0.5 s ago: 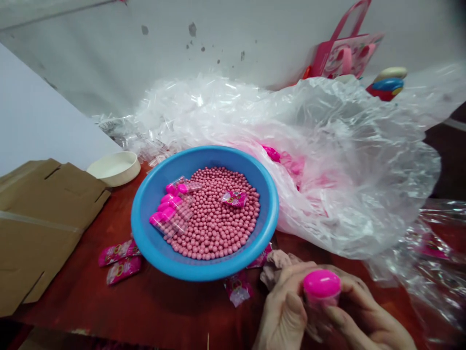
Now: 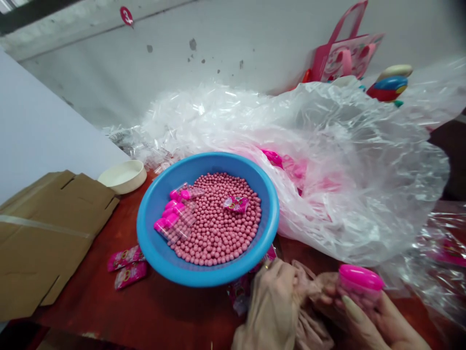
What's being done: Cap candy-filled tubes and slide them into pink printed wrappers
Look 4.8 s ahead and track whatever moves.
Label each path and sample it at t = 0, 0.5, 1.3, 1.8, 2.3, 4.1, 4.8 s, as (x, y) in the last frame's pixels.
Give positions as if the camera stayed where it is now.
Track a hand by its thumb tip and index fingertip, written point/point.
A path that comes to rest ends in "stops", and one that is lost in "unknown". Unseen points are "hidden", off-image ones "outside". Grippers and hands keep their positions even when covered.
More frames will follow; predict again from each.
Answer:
candy-filled clear tube with pink cap: (305, 294) (292, 286) (305, 289) (313, 291) stops
pink printed wrapper: (236, 204) (246, 202) (251, 245) (241, 262) (225, 263) (145, 301) (133, 276)
beige-pink cloth: (306, 303) (352, 307) stops
left hand: (301, 285)/(306, 289) (255, 204)/(255, 193) (257, 216)/(248, 231) (231, 234)/(226, 235) (211, 235)/(202, 237) (128, 282)/(133, 281) (116, 256)/(125, 257)

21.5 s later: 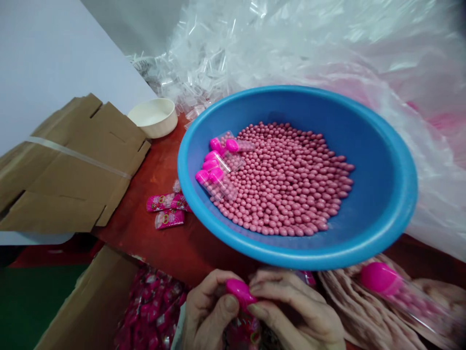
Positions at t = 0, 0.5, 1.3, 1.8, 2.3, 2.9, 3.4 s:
pink printed wrapper: (242, 329) (241, 325) (240, 305) (240, 308) (270, 343) (278, 336) (281, 329)
candy-filled clear tube with pink cap: (241, 301) (240, 305) (236, 299) (237, 302) (267, 318) (273, 322) (278, 323)
left hand: (237, 292)/(241, 285) (231, 292)/(233, 280) (207, 280)/(221, 257) (226, 276)/(224, 264) (259, 308)/(263, 293) (274, 314)/(263, 294) (259, 295)/(254, 282)
right hand: (246, 301)/(249, 297) (273, 295)/(266, 307) (251, 319)/(249, 303) (245, 333)/(248, 286) (267, 318)/(258, 288) (280, 301)/(269, 291) (300, 284)/(269, 293)

